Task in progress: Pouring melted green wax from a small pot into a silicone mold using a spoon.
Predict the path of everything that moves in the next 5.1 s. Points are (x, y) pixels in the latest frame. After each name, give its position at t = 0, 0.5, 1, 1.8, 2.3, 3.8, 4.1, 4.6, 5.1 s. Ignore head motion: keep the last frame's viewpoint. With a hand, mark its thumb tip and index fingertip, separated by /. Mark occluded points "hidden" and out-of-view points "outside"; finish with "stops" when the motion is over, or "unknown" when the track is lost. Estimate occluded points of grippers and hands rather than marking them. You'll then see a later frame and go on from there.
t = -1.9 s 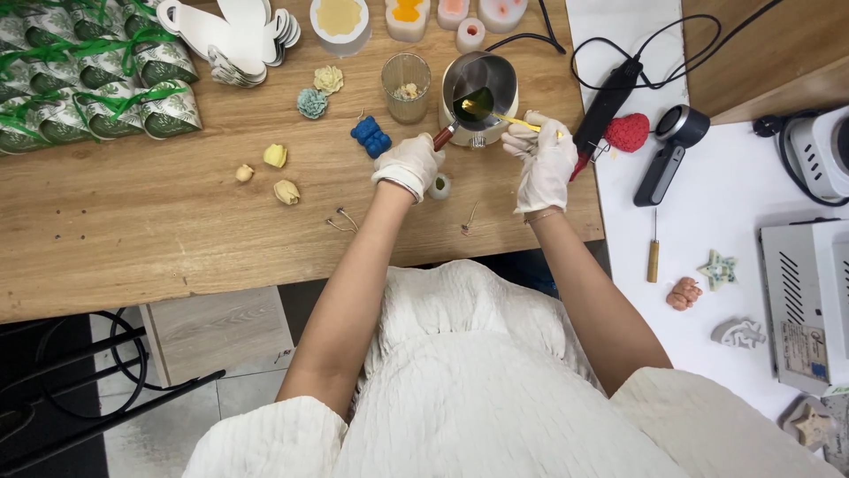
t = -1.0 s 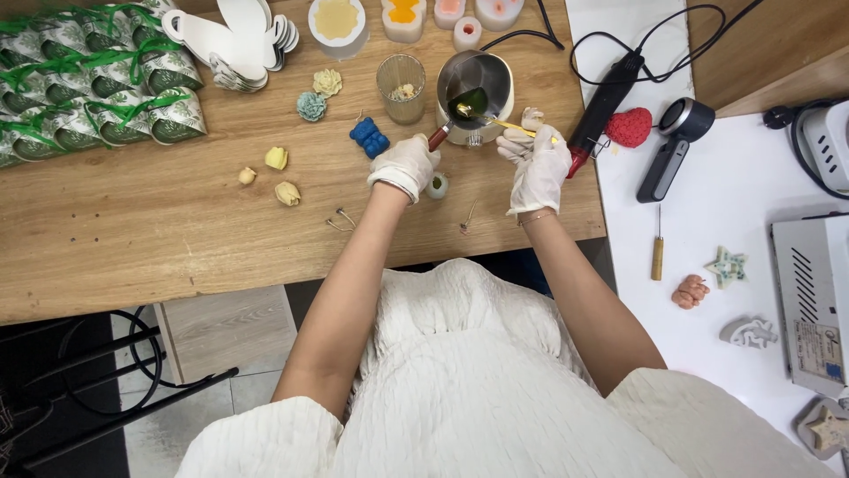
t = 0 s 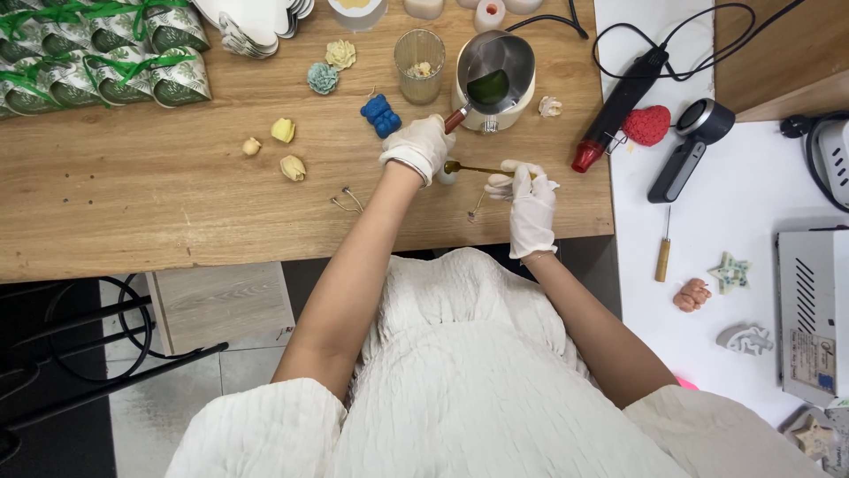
long gold spoon: (491, 170) (478, 171) (533, 106) (533, 109) (516, 154) (539, 104) (527, 100) (535, 97) (526, 105)
right hand: (523, 167)/(507, 167) (489, 197)/(482, 184) (573, 107)/(554, 101) (577, 111)/(557, 105) (566, 156)/(542, 151) (586, 108)/(567, 104) (571, 104)/(551, 98) (559, 109)/(548, 96) (568, 107)/(551, 101)

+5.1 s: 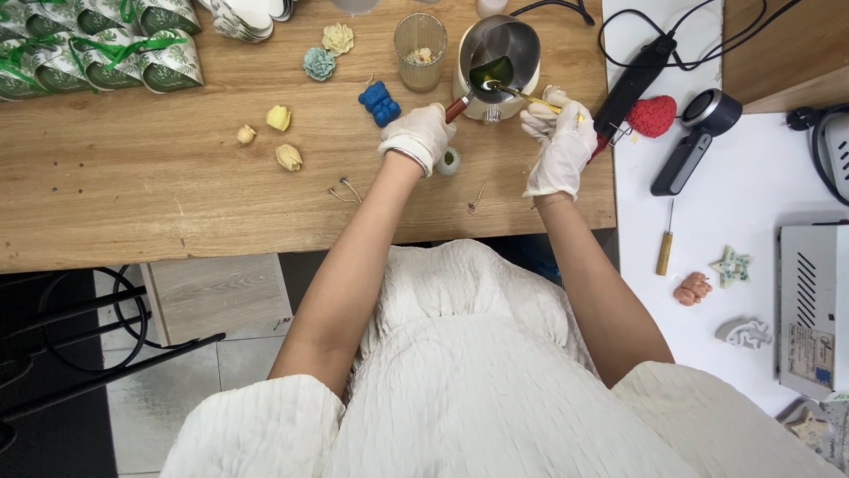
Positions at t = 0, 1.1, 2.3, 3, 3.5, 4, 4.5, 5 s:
long gold spoon: (531, 98) (495, 163) (509, 109) (504, 102) stops
right hand: (573, 101)/(556, 94) (538, 161)/(519, 160) (534, 131)/(544, 113) (540, 132)/(551, 117) (534, 122)/(547, 109) (652, 140)/(691, 96) (612, 153)/(660, 106) (608, 132)/(665, 82)

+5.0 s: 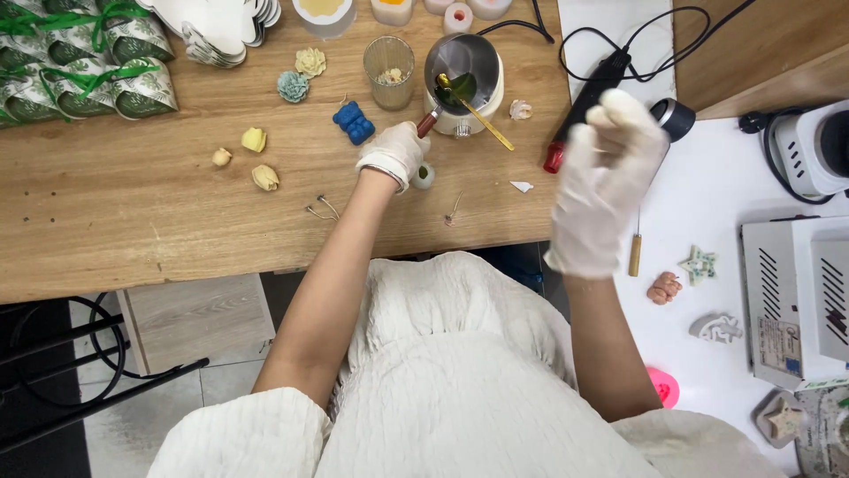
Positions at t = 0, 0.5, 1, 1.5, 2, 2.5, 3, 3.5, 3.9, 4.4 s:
long gold spoon: (478, 116) (488, 105) (489, 97) (498, 94) (506, 112) (502, 115) (500, 116) (506, 136) (475, 176) (445, 182)
right hand: (573, 143)/(620, 96) (512, 97)/(508, 103) (508, 104)/(502, 93) (523, 115)/(516, 103) (546, 114)/(526, 110) (540, 117)/(521, 114) (544, 118)/(524, 117) (554, 142)/(531, 140) (515, 173)/(497, 174) (457, 198)/(453, 186)

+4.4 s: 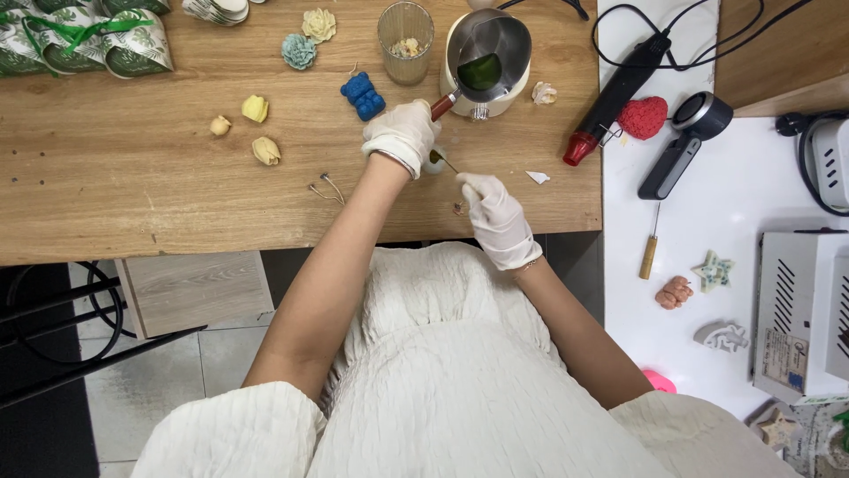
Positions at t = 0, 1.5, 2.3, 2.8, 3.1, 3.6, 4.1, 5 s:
long gold spoon: (456, 171) (521, 79) (521, 74) (512, 86) (520, 76) (513, 95) (523, 88) (547, 99)
right hand: (468, 189)/(465, 177) (554, 81)/(539, 79) (537, 91)/(533, 82) (518, 107)/(520, 94) (520, 103)/(520, 86) (512, 126)/(515, 105) (519, 127)/(525, 101) (538, 149)/(542, 126)

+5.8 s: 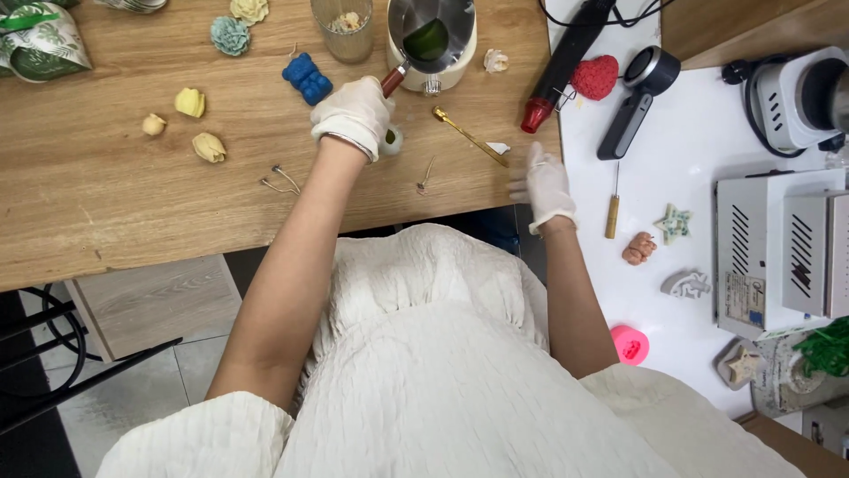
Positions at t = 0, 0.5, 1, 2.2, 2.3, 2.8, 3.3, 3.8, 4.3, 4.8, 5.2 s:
small steel pot with wooden handle: (431, 27) (431, 30) (431, 25) outside outside (113, 11) (213, 16) (380, 17) (427, 32) stops
long gold spoon: (471, 137) (471, 137) (471, 137) (471, 137) (471, 137) (471, 137) (471, 137) (471, 137) (468, 140) (470, 146) (500, 133)
left hand: (391, 103)/(374, 106) (390, 107)/(377, 106) (393, 103)/(379, 101) (287, 73)/(271, 85) (236, 81)/(223, 98) (162, 128)/(155, 146) (222, 118)/(210, 132) (351, 99)/(336, 106) (401, 108)/(402, 99) (441, 102)/(383, 118) (425, 108)/(394, 116)
right hand: (536, 142)/(517, 154) (660, 134)/(587, 128) (533, 65)/(535, 60) (536, 83)/(527, 86) (516, 132)/(510, 133) (470, 193)/(470, 193) (485, 158)/(456, 158) (508, 132)/(503, 124) (487, 159)/(498, 150) (485, 159)/(495, 151) (504, 149)/(509, 146)

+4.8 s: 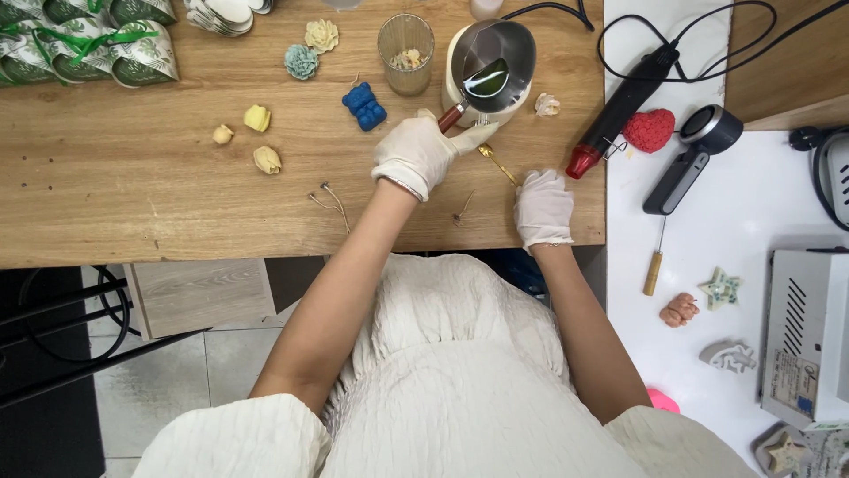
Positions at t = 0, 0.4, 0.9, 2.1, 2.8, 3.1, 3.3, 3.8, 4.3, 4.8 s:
long gold spoon: (508, 174) (541, 169) (584, 145) (526, 126) (485, 187) (465, 193) (446, 199) (514, 171) (516, 120) (519, 130)
left hand: (490, 133)/(429, 140) (472, 135)/(439, 138) (464, 127)/(430, 141) (452, 134)/(429, 135) (422, 125)/(422, 121) stops
right hand: (521, 189)/(533, 182) (544, 183)/(550, 181) (636, 144)/(618, 143) (568, 121)/(551, 117) (543, 168)/(525, 166) (510, 173)/(494, 176) (477, 190)/(474, 187) (561, 151)/(544, 148) (560, 114)/(541, 111) (568, 125)/(548, 119)

